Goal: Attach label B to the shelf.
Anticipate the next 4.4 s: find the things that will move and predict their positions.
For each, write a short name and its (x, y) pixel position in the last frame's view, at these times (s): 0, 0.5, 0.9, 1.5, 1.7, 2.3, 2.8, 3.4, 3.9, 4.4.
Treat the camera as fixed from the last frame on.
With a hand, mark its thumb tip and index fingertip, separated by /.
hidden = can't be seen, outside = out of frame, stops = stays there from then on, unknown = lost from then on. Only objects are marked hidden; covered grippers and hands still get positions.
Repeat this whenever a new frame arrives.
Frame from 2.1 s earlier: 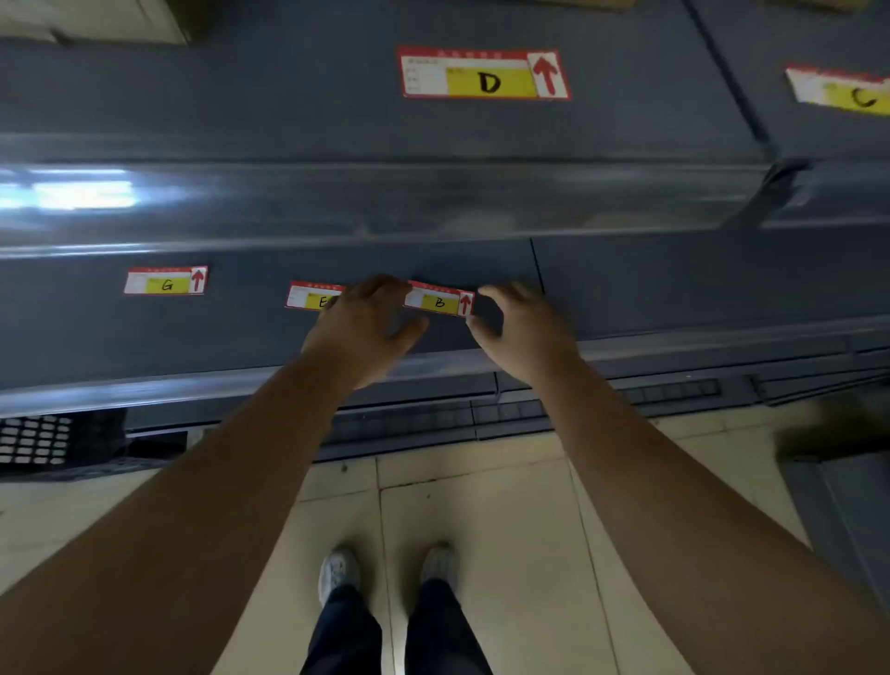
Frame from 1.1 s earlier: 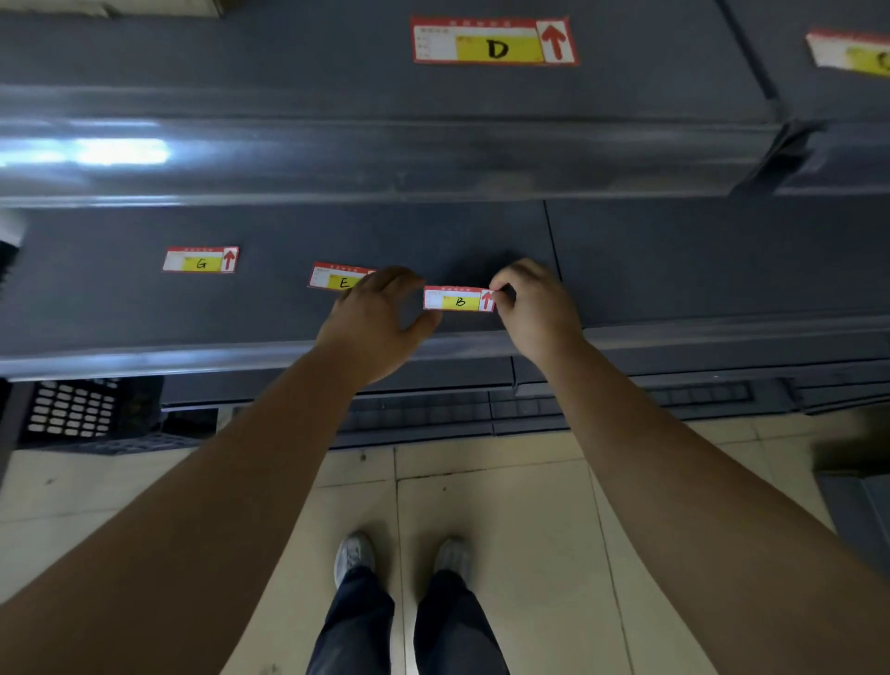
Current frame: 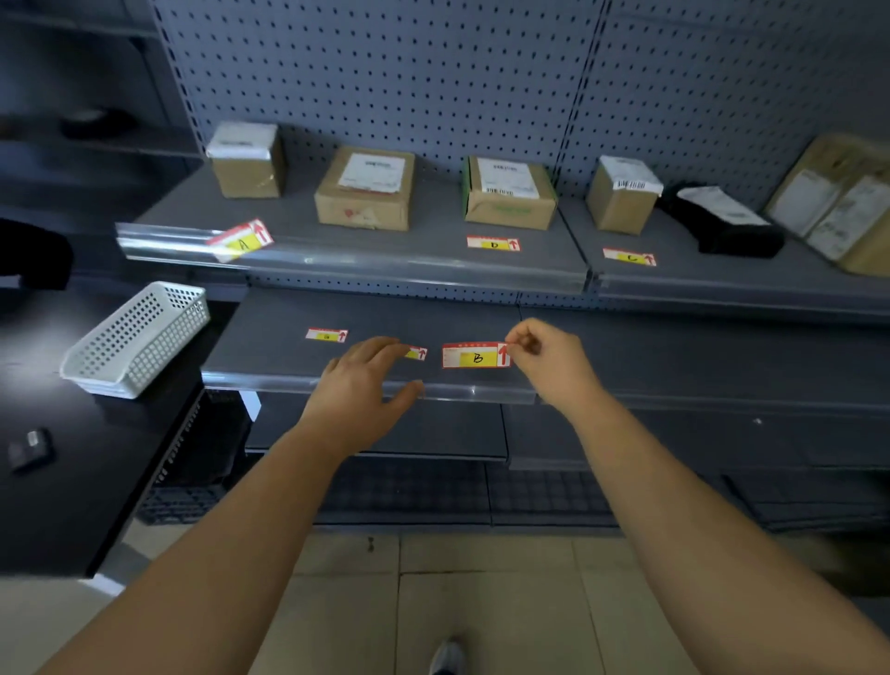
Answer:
red and yellow label B: (477, 355) (446, 295) (406, 251) (380, 230) (387, 227) (394, 229) (395, 234) (379, 246) stops
left hand: (415, 382)/(406, 344) (397, 327)/(384, 292) (373, 294)/(357, 268) (361, 266)/(352, 251) (364, 270)/(351, 253) (372, 278)/(351, 262) (368, 279)/(347, 262) (375, 265)/(352, 251) (366, 269)/(353, 248) (391, 306)/(381, 276)
right hand: (508, 347)/(506, 349) (477, 287)/(471, 285) (435, 240)/(432, 235) (408, 218)/(402, 216) (413, 213)/(409, 211) (419, 213)/(416, 212) (421, 218)/(418, 218) (400, 222)/(394, 224) (408, 233)/(406, 213) (462, 299)/(467, 274)

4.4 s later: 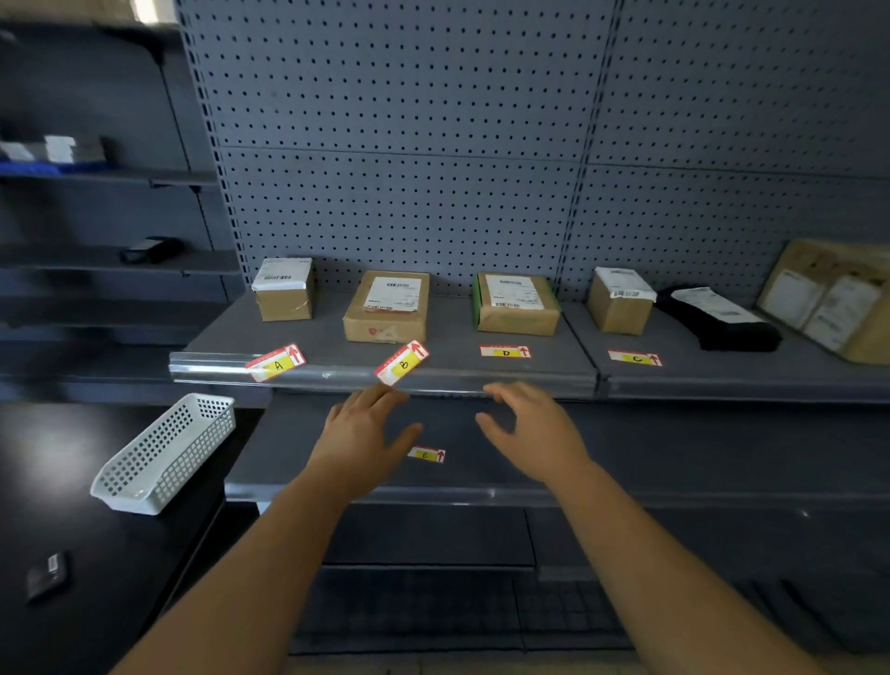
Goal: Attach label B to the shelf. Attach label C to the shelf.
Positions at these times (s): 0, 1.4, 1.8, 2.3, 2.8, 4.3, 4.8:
red and yellow label C: (634, 358) (634, 358) (634, 358) (634, 358) (635, 356) (573, 362) (566, 356)
left hand: (416, 425)/(406, 395) (669, 403)/(647, 374) (651, 364)/(631, 343) (634, 356)/(619, 338) (635, 357)/(618, 338) (545, 394)/(527, 371) (545, 384)/(525, 374)
right hand: (481, 415)/(484, 389) (714, 405)/(706, 379) (687, 362)/(683, 348) (658, 358)/(657, 347) (660, 353)/(660, 349) (601, 354)/(600, 352) (592, 345)/(591, 344)

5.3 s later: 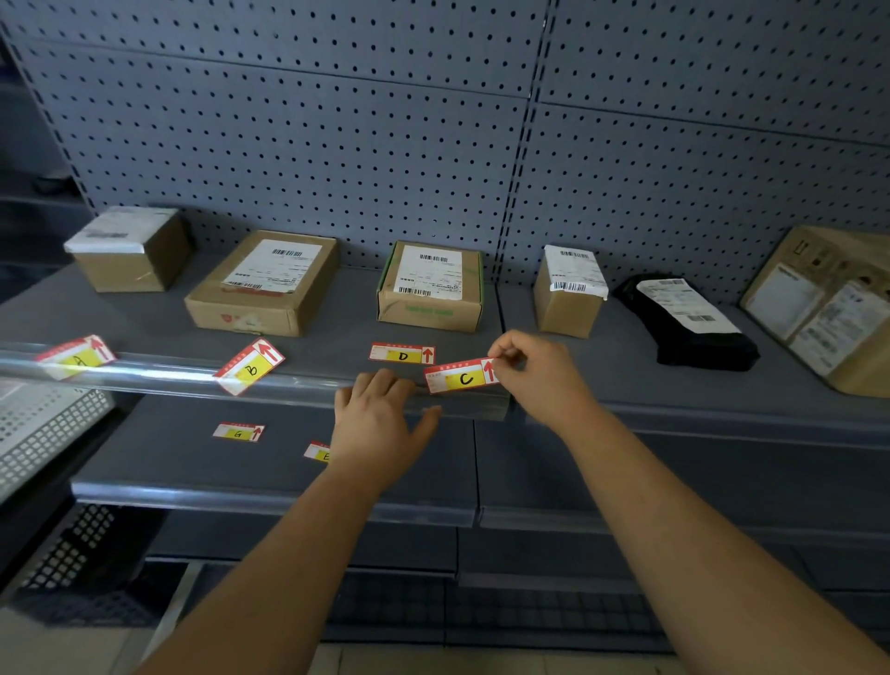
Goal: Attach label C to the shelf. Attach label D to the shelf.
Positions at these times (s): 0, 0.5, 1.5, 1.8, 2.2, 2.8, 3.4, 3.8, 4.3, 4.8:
red and yellow label C: (462, 376) (442, 386) stops
red and yellow label D: (402, 353) (402, 353) (402, 353) (402, 353) (402, 353) (402, 353) (403, 352) (404, 352) (414, 346) (536, 350)
left hand: (433, 407)/(414, 392) (425, 413)/(410, 390) (400, 414)/(396, 377) (391, 362)/(384, 331) (383, 334)/(375, 305) (385, 322)/(379, 295) (383, 333)/(378, 305) (374, 339)/(368, 310) (381, 344)/(370, 314) (469, 394)/(462, 361)
right hand: (495, 364)/(490, 366) (471, 365)/(463, 363) (455, 409)/(466, 371) (446, 356)/(459, 328) (432, 335)/(440, 323) (432, 350)/(437, 331) (428, 360)/(430, 346) (427, 359)/(427, 345) (443, 339)/(439, 330) (567, 351)/(574, 344)

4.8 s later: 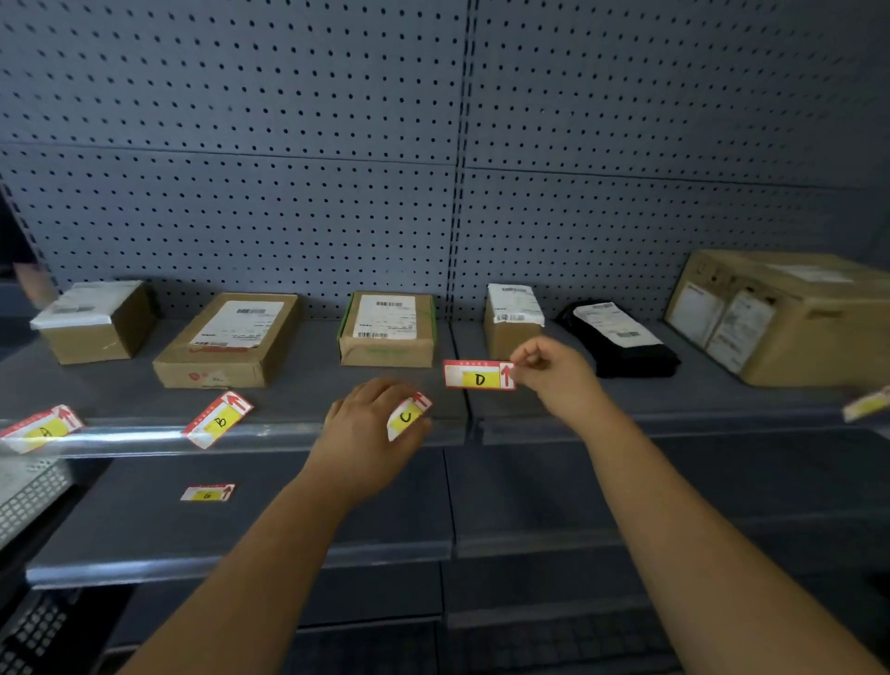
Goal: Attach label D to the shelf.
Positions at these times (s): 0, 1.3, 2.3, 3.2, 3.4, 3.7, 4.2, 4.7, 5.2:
red and yellow label D: (480, 374) (597, 404) (594, 404) (591, 404) (583, 404) (566, 414) (556, 416) stops
left hand: (424, 419)/(417, 391) (554, 444)/(535, 422) (552, 446)/(530, 426) (548, 445)/(529, 430) (565, 440)/(534, 430) (562, 443)/(535, 424) (557, 447)/(539, 420) (552, 504)/(530, 463) outside/(332, 648)
right hand: (508, 373)/(512, 366) (625, 396)/(630, 391) (624, 396)/(629, 391) (622, 396)/(625, 391) (612, 394)/(614, 390) (597, 398)/(592, 395) (601, 409)/(589, 384) (615, 494)/(603, 463) outside/(442, 605)

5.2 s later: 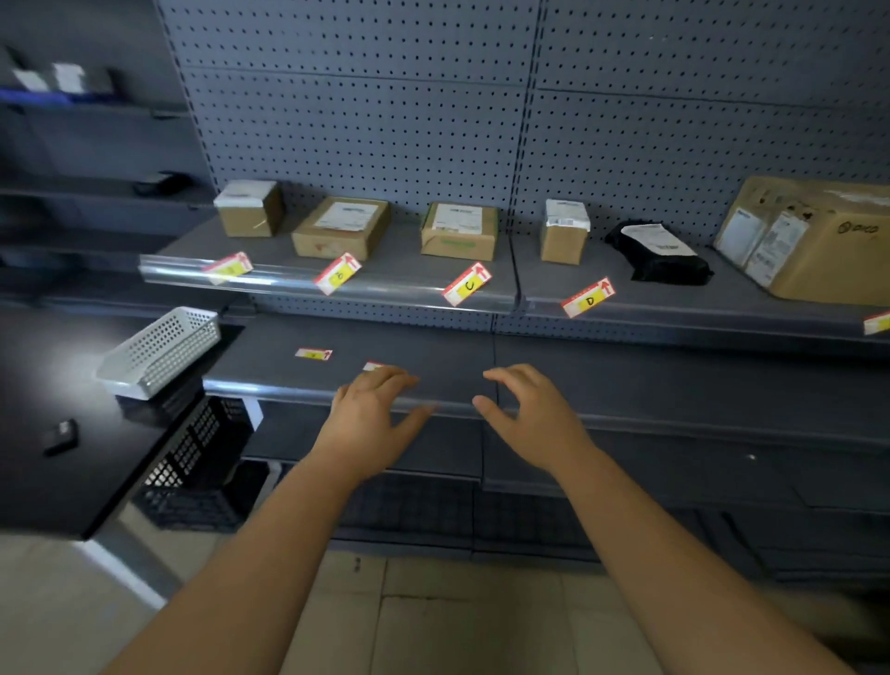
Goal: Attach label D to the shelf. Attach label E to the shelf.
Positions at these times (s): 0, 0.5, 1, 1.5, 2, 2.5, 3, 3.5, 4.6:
red and yellow label E: (374, 366) (374, 366) (374, 366) (374, 366) (374, 366) (379, 369) (376, 376) (394, 363) (620, 354)
left hand: (425, 406)/(416, 378) (329, 395)/(323, 379) (320, 380)/(316, 367) (337, 375)/(337, 369) (345, 378)/(343, 372) (346, 381)/(345, 375) (348, 377)/(347, 371) (354, 367)/(350, 356) (556, 364)/(552, 335)
right hand: (478, 397)/(484, 371) (365, 390)/(372, 376) (353, 378)/(361, 371) (370, 379)/(382, 374) (384, 375)/(393, 371) (389, 374)/(395, 370) (391, 372)/(390, 370) (412, 359)/(403, 354) (658, 356)/(650, 341)

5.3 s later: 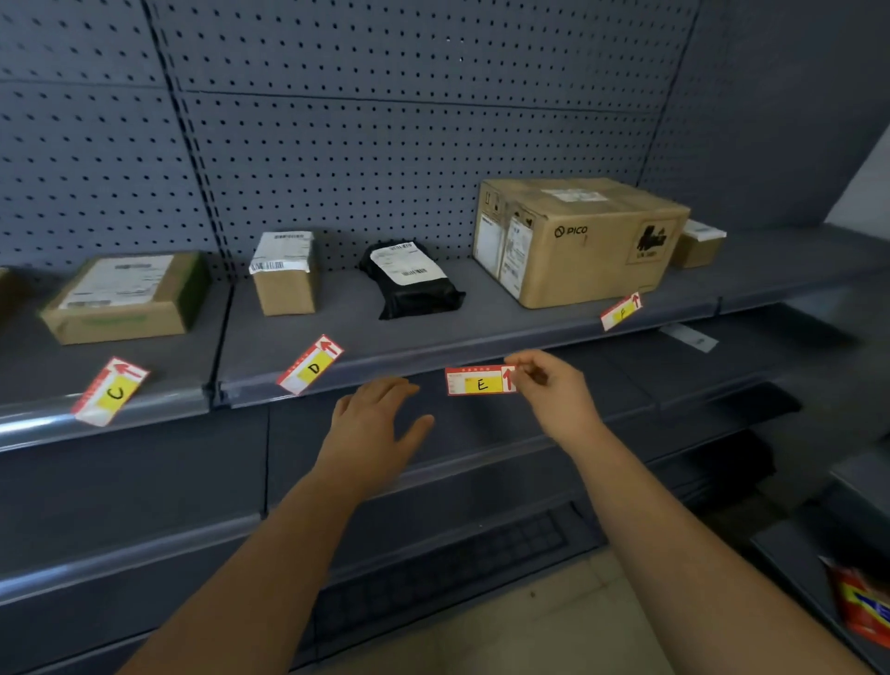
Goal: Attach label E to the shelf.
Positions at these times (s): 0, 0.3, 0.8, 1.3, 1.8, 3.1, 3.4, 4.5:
red and yellow label E: (481, 380) (481, 331) (482, 312) (480, 313) (484, 315) (479, 317) (472, 330) (495, 364)
left hand: (425, 416)/(414, 382) (446, 373)/(431, 351) (449, 359)/(431, 347) (454, 354)/(433, 345) (450, 365)/(430, 353) (466, 357)/(433, 348) (466, 361)/(433, 347) (398, 521)/(366, 469)
right hand: (515, 374)/(504, 363) (508, 323)/(499, 315) (502, 303)/(491, 297) (497, 302)/(486, 294) (502, 305)/(491, 298) (494, 304)/(482, 301) (483, 309)/(468, 308) (469, 491)/(461, 444)

